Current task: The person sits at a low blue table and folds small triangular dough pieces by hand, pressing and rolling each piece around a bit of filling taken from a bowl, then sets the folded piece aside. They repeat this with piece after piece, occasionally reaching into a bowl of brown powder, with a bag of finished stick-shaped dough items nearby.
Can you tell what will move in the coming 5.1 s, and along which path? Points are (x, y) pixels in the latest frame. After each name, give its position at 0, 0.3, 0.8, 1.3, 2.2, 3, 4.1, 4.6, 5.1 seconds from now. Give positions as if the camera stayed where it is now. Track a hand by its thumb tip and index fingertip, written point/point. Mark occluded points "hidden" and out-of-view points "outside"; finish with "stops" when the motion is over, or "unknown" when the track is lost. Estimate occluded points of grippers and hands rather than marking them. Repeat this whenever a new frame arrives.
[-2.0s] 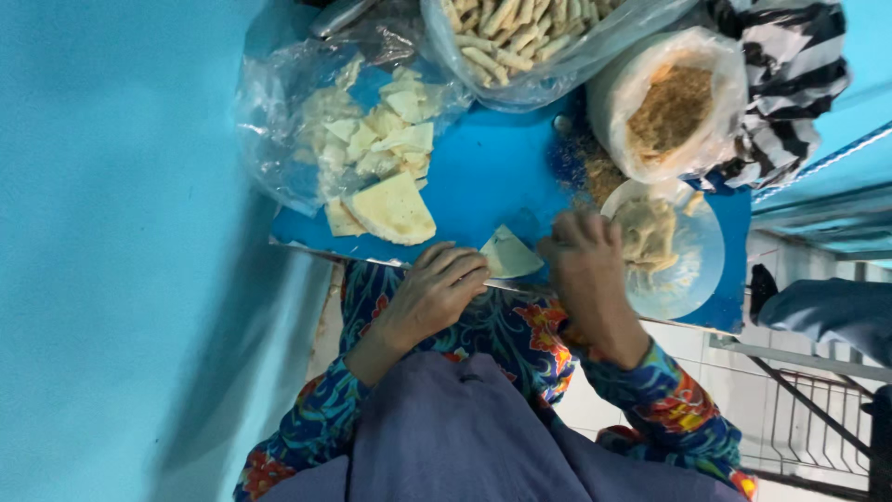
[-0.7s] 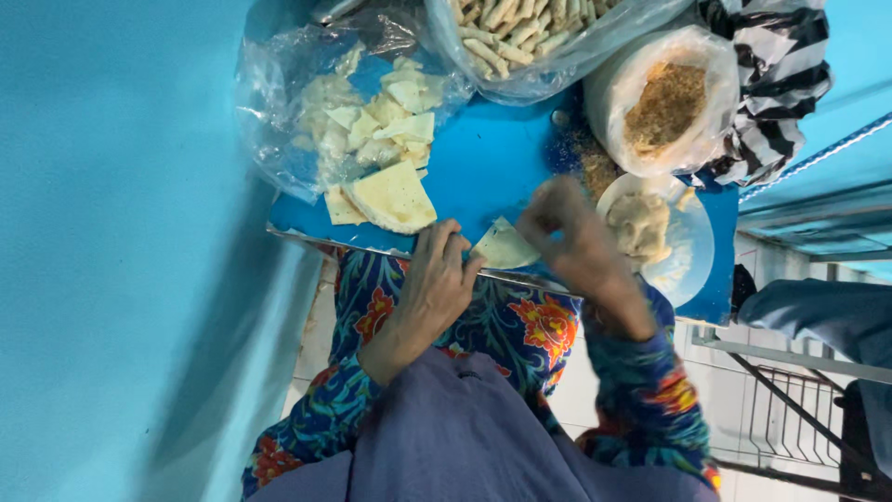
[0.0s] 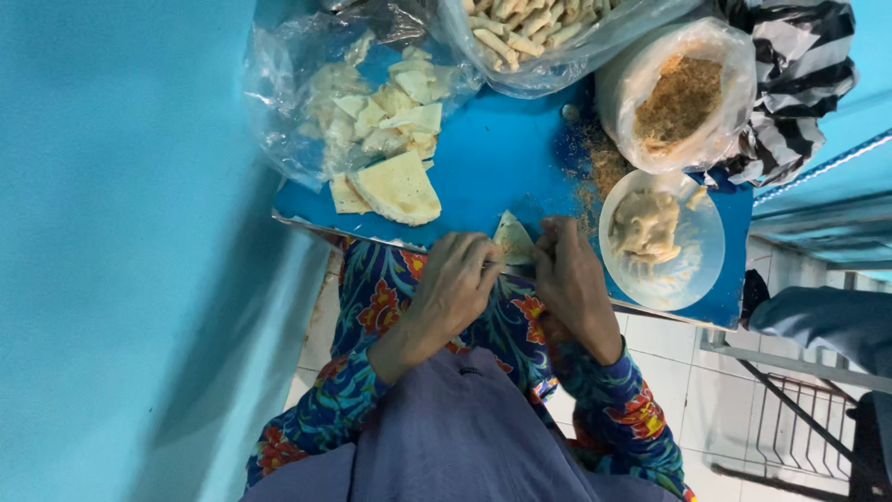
triangular dough wrapper: hidden hidden hidden hidden hidden hidden hidden (394, 177) (483, 164)
left hand: (501, 267)/(493, 256) (498, 270)/(498, 245) (484, 265)/(497, 244) (490, 243)/(492, 237) (490, 230)/(496, 229) (485, 264)/(487, 241) (401, 238)/(392, 206) (392, 226)/(388, 195) (403, 223)/(407, 203)
right hand: (538, 247)/(550, 223) (542, 246)/(549, 224) (510, 252)/(515, 234) (511, 243)/(514, 218) (519, 233)/(524, 211) (531, 261)/(525, 236) (521, 233)/(497, 178) (417, 222)/(414, 156) (513, 165)/(539, 126)

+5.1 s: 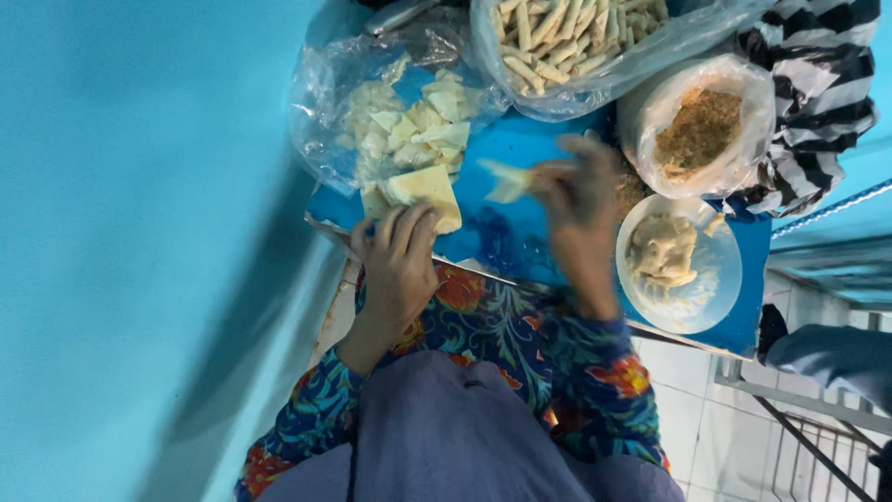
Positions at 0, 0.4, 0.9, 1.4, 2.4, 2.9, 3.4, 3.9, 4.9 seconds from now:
triangular dough wrapper: (507, 180) (522, 255) stops
left hand: (429, 231)/(434, 213) (509, 289)/(509, 269) (509, 284)/(513, 269) (508, 284)/(514, 266) (503, 283)/(510, 269) (503, 283)/(511, 269) (503, 283)/(507, 266) (493, 269)/(480, 256) (508, 283)/(508, 261)
right hand: (537, 182)/(564, 147) (558, 268)/(555, 243) (580, 278)/(564, 242) (628, 315)/(639, 276) (546, 256)/(533, 220) (621, 224)/(595, 196) (672, 93)/(689, 72) (575, 211)/(593, 193) (549, 262)/(562, 230)

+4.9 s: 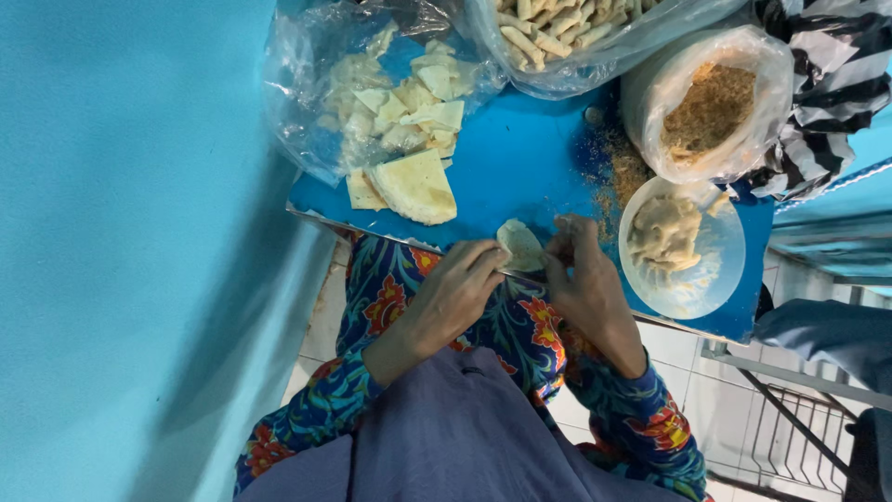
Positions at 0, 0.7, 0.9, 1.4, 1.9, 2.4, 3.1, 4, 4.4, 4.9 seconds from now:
left hand: (505, 277)/(505, 254) (493, 269)/(503, 259) (501, 263)/(509, 250) (495, 262)/(506, 244) (510, 237)/(505, 237) (490, 250)/(496, 239) (513, 255)/(488, 225) (425, 224)/(428, 196) (426, 222)/(425, 193) (418, 220)/(415, 198)
right hand: (549, 255)/(562, 222) (527, 254)/(539, 219) (525, 264)/(526, 231) (527, 250)/(528, 217) (531, 243)/(532, 201) (535, 254)/(532, 232) (517, 258)/(525, 210) (437, 201)/(443, 145) (463, 174)/(473, 137) (454, 175)/(464, 132)

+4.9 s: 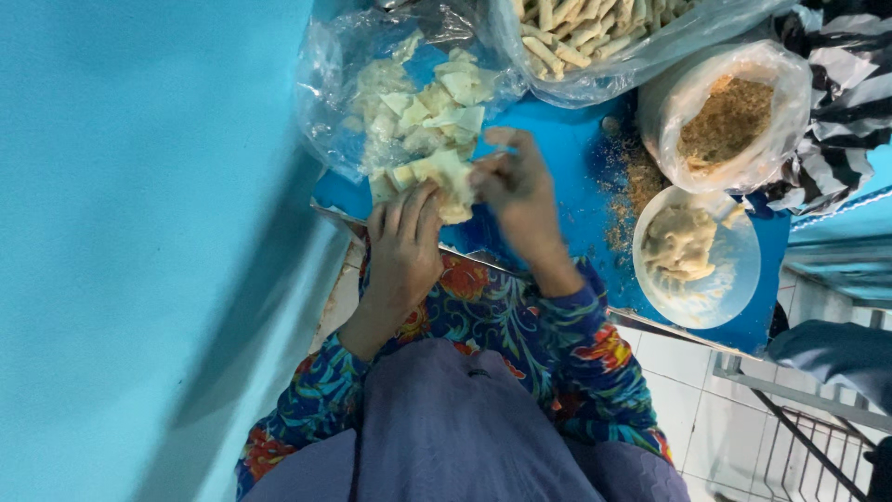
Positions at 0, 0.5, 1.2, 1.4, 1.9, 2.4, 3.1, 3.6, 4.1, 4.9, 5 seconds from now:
triangular dough wrapper: (452, 176) (544, 226) (538, 253) (550, 249) (596, 255) (541, 255) (528, 256) stops
notched dough wrapper: hidden hidden hidden hidden (513, 204) (491, 148) stops
left hand: (436, 219)/(434, 197) (494, 241)/(495, 219) (532, 255)/(530, 250) (538, 262)/(537, 251) (513, 207)/(508, 197) (527, 287)/(528, 263) (501, 266)/(509, 256) stops
right hand: (474, 175)/(485, 134) (569, 236)/(599, 198) (548, 269)/(577, 223) (551, 268)/(593, 228) (625, 251)/(661, 233) (572, 264)/(575, 225) (545, 261)/(523, 224) (581, 256)/(550, 228) (549, 269)/(536, 228) (685, 135)/(699, 116) (683, 127)/(703, 103)

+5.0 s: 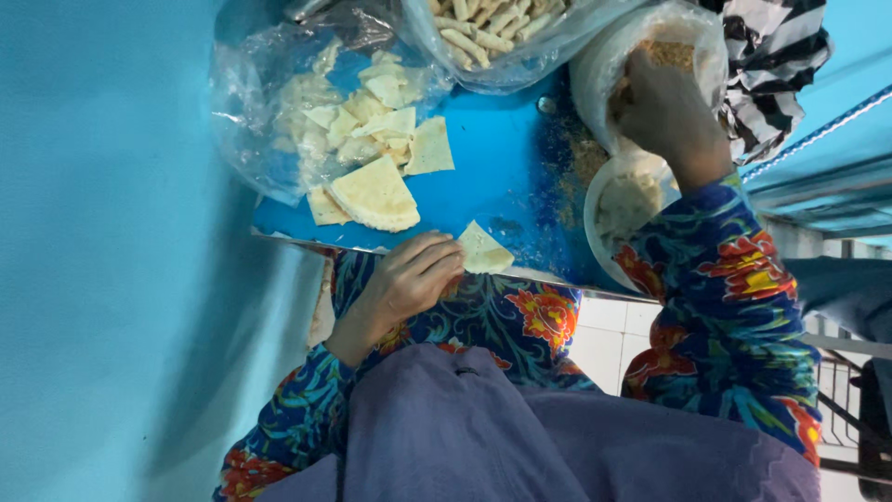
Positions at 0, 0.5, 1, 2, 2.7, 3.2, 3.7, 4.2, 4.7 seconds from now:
triangular dough wrapper: (484, 251) (484, 251) (473, 249) (474, 243) (473, 238) (478, 237) (476, 234) (474, 234) (474, 244)
left hand: (459, 269)/(459, 259) (458, 271)/(456, 260) (458, 266)/(451, 260) (460, 271)/(464, 261) (461, 268)/(469, 253) (465, 249)/(466, 245) (458, 256)/(464, 243) (458, 256)/(464, 243) (458, 278)/(457, 248)
right hand: (611, 97)/(626, 71) (534, 204)/(542, 191) (499, 278)/(491, 250) (484, 286)/(480, 249) (484, 264)/(481, 234) (486, 247)/(479, 209) (492, 248)/(489, 225) (487, 251)/(483, 228) (497, 270)/(485, 234)

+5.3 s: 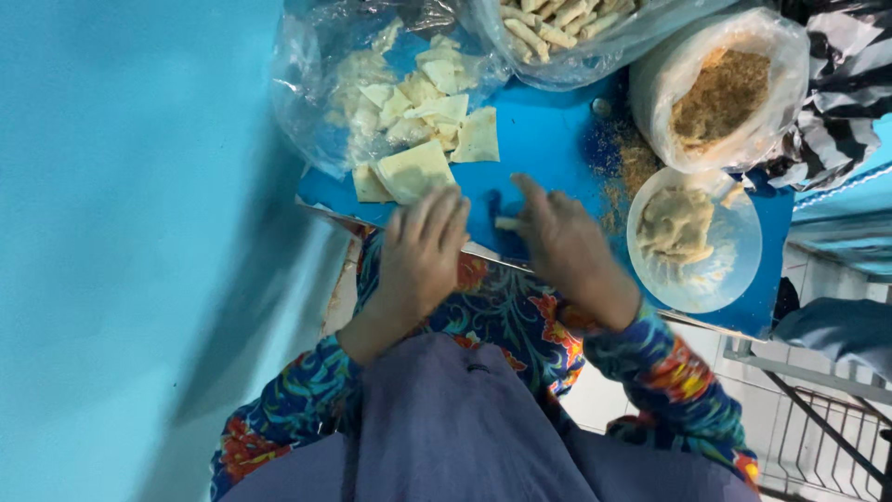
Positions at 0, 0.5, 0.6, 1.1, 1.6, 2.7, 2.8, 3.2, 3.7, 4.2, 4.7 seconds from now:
notched dough wrapper: (477, 137) (476, 146) (476, 164) (526, 244) (527, 229) (517, 238) stops
left hand: (466, 236)/(463, 200) (463, 228)/(462, 189) (488, 243)/(462, 185) (521, 243)/(529, 198) (519, 234)/(522, 172) (478, 258)/(501, 250) (483, 261)/(500, 250) stops
right hand: (523, 223)/(520, 175) (499, 154)/(512, 103) (500, 186)/(518, 130) (554, 255)/(571, 195) (569, 267)/(580, 233) (662, 319)/(670, 277) (656, 314)/(674, 277) (550, 252)/(512, 218) (559, 239)/(526, 223) (539, 226)/(519, 197) (559, 247)/(545, 226)

